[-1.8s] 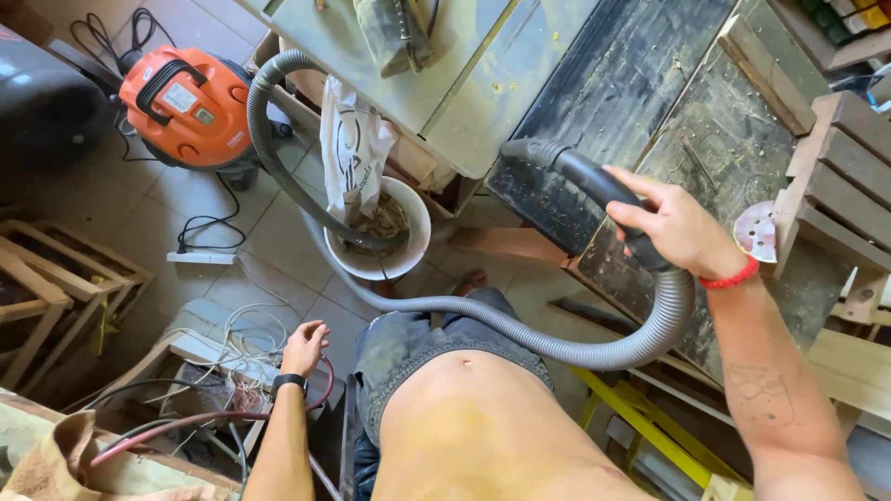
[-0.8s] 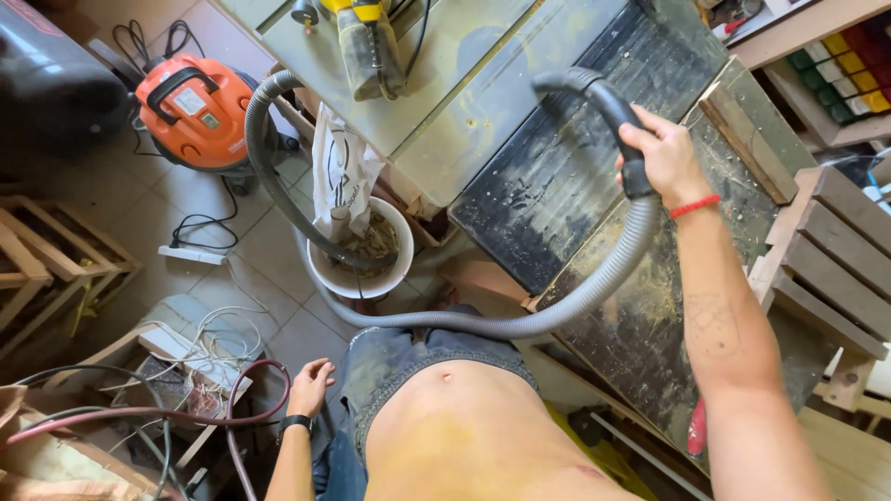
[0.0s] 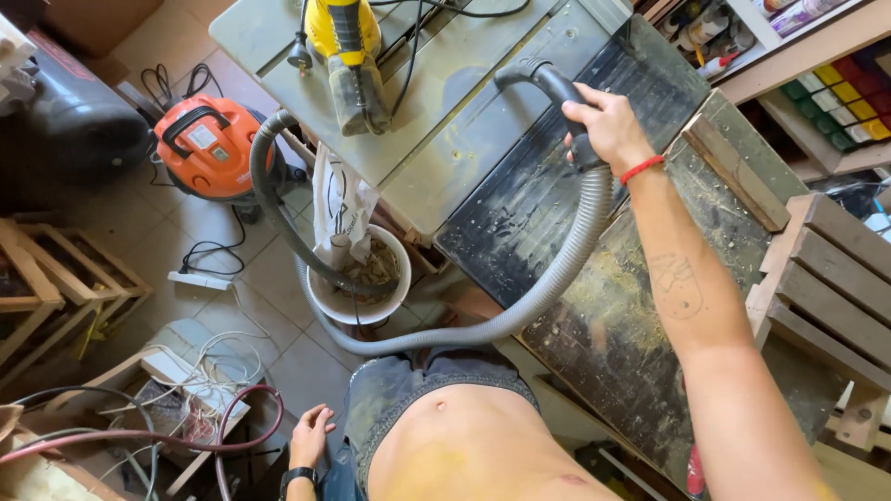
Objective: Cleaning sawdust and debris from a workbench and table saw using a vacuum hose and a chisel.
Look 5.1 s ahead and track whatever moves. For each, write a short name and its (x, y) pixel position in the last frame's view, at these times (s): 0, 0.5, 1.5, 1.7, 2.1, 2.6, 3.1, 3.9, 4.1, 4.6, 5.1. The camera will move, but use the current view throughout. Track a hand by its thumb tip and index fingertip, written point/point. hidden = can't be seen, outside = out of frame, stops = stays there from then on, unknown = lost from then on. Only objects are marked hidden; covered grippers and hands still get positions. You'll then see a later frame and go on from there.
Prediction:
grey vacuum hose with black nozzle: (560, 276) (564, 245) (561, 201) (564, 194) (570, 205) (586, 228) (585, 286) (548, 302) (543, 315) (531, 348) (553, 320)
left hand: (327, 410)/(327, 408) (324, 400)/(326, 398) (324, 413)/(326, 411) (324, 414)/(328, 412) (325, 412)/(328, 411) (324, 406)/(326, 403) (318, 403)/(321, 399) (305, 414)/(309, 411) stops
right hand: (567, 109)/(564, 84) (600, 55)/(605, 39) outside/(612, 1) outside outside/(580, 6) (558, 47)/(552, 41) (521, 122)/(513, 99) (490, 143)/(476, 117) (468, 169)/(460, 141) (437, 218)/(425, 183) (490, 177)/(479, 154)

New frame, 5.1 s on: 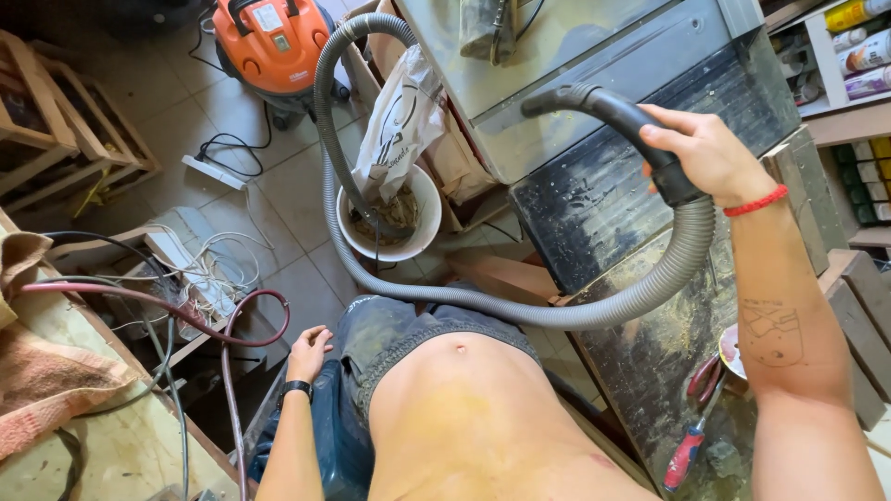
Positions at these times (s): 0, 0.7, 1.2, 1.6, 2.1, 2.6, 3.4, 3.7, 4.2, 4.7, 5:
grey vacuum hose with black nozzle: (654, 289) (651, 312) (667, 290) (668, 309) (651, 335) (595, 257) (638, 405) (640, 382) (651, 320) (677, 321) (672, 390)
left hand: (325, 332)/(326, 330) (339, 314)/(337, 312) (339, 307)/(339, 307) (339, 306)/(339, 306) (354, 276)/(348, 277) (380, 224)/(377, 221) (357, 248)/(351, 246) (352, 247)/(350, 247) (346, 260)/(344, 260) (349, 280)/(348, 280) (345, 259)/(344, 258)
right hand: (646, 130)/(630, 106) (596, 189)/(584, 157) (690, 139)/(682, 115) (666, 171)/(653, 137) (649, 218)/(643, 189) (594, 282)/(600, 242) (706, 307)/(706, 292) (749, 281)/(749, 269) (800, 208)/(786, 208) (804, 200)/(792, 201) (749, 264)/(745, 247)

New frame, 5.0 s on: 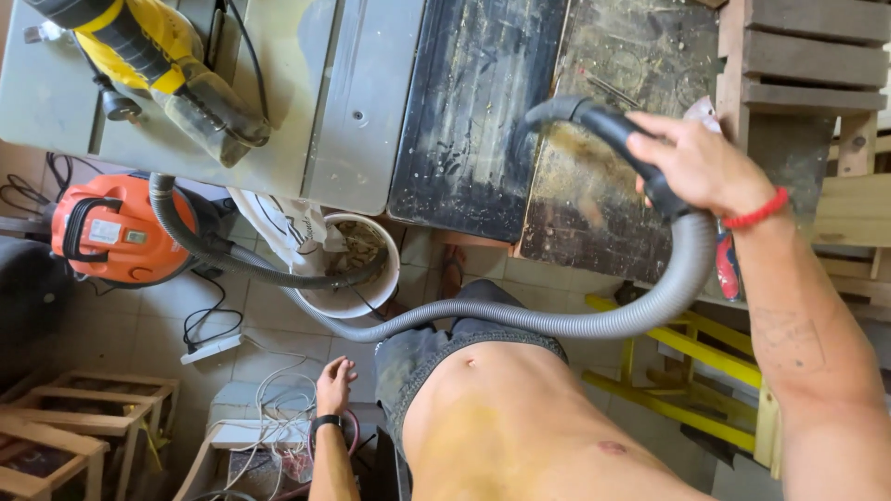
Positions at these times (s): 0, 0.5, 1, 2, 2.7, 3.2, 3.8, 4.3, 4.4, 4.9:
grey vacuum hose with black nozzle: (654, 309) (662, 369) (629, 260) (660, 362) (625, 264) (622, 256) (632, 281) (644, 287) (626, 265) (602, 175)
left hand: (346, 362)/(346, 358) (339, 349)/(340, 345) (342, 365)/(343, 360) (341, 358)/(343, 354) (353, 377)/(355, 374) (346, 350)/(348, 346) (355, 363)/(357, 360) (357, 362)/(358, 360) (358, 362)/(359, 359) (362, 355)/(363, 352)
right hand: (631, 141)/(620, 113) (623, 228)/(606, 193) (629, 75)/(623, 52) (591, 252)/(568, 215) (579, 110)/(563, 77) (570, 109)/(544, 83) (558, 181)/(528, 154) (579, 184)/(548, 153) (573, 132)/(544, 109) outside

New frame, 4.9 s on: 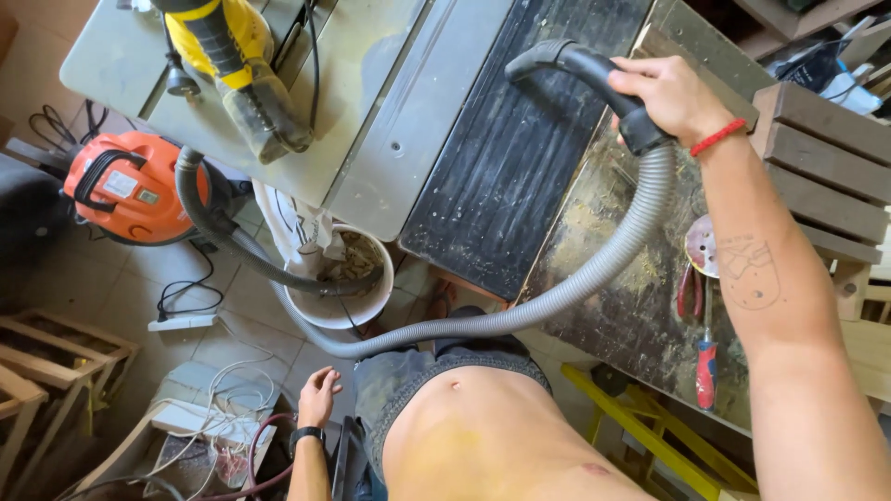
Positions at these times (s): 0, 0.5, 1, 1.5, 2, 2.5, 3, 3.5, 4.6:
grey vacuum hose with black nozzle: (606, 264) (589, 216) (579, 175) (559, 155) (589, 178) (586, 207) (564, 226) (570, 331) (755, 436)
thin metal rods: (633, 183) (633, 183) (633, 183) (633, 183) (633, 183) (633, 183) hidden hidden (680, 204)
left hand: (332, 372)/(334, 368) (340, 364)/(342, 360) (341, 374)/(342, 372) (353, 394)/(354, 391) (343, 382)/(344, 379) (336, 396)/(338, 392) (314, 403)/(317, 399) (293, 405)/(296, 399) (643, 199)/(664, 184)
right hand: (616, 77)/(613, 55) outside/(640, 9) outside outside outside outside (661, 32)/(666, 50) (641, 125)/(630, 131) (874, 472)/(832, 440)

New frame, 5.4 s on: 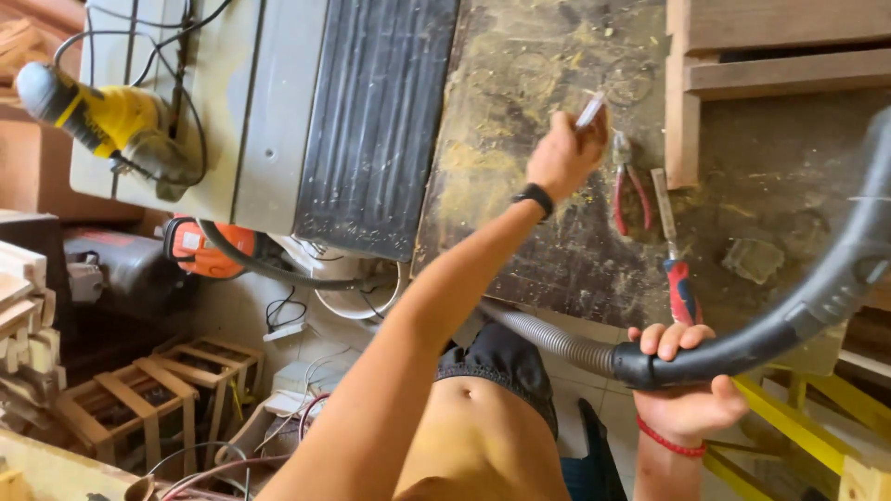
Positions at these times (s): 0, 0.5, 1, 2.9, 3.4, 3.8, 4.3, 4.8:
grey vacuum hose with black nozzle: (585, 354) (465, 393) (379, 426) (377, 348) (503, 315) (404, 313) (429, 282) (471, 261)
orange canister vacuum cleaner: (209, 246) (209, 246) (209, 246) (209, 246) (209, 246) (209, 246) (219, 290) (242, 315)
pink and yellow sanding disc: (594, 114) (364, 125) (341, 129) (339, 136) stops
thin metal rods: (588, 111) (341, 121) (299, 123) (321, 125) stops
left hand: (583, 144)/(570, 133) (341, 146)/(329, 124) (316, 167)/(304, 144) (338, 391)/(372, 363) (326, 417)/(324, 394) (308, 461)/(312, 455) (347, 418)/(333, 419) (351, 391)/(368, 364)
right hand: (724, 381)/(685, 349) (527, 351)/(518, 334) (437, 347)/(428, 373) unknown

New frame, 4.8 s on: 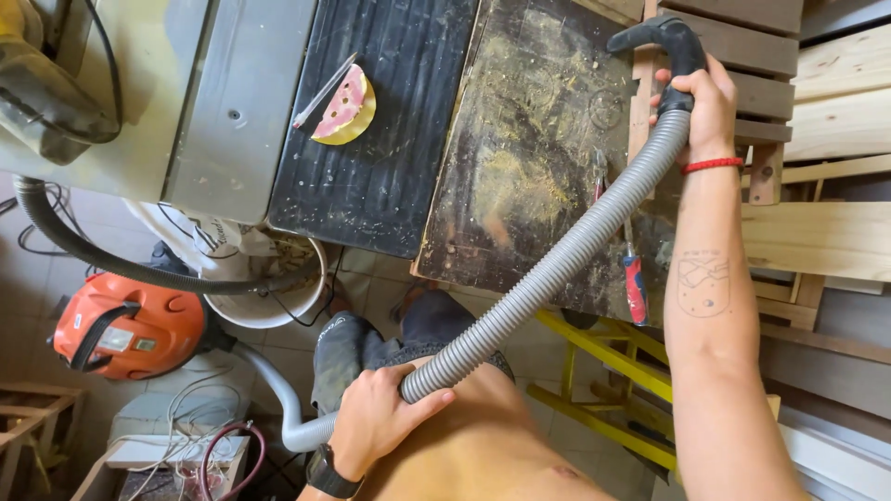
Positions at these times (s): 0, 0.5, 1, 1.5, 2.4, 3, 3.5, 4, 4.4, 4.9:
grey vacuum hose with black nozzle: (571, 253) (548, 267) (572, 267) (598, 310) (613, 366) (627, 355) (609, 377) (608, 364) (601, 331) (596, 276)
left hand: (451, 393)/(437, 364) (430, 407)/(395, 412) (448, 389)/(407, 396) (440, 410)/(407, 400) (432, 431)/(396, 412) (452, 430)/(411, 410) (445, 441)/(401, 416) (446, 441)/(406, 423) (461, 425)/(417, 416) (468, 393)/(431, 393)
right hand: (677, 83)/(678, 48) (610, 74)/(615, 17) (676, 112)/(689, 70) (699, 156)/(710, 117) (730, 217)/(713, 180) (730, 212)/(727, 167) (692, 273)/(705, 225) (692, 261)/(705, 213) (692, 206)/(708, 159) (687, 127)/(704, 80)

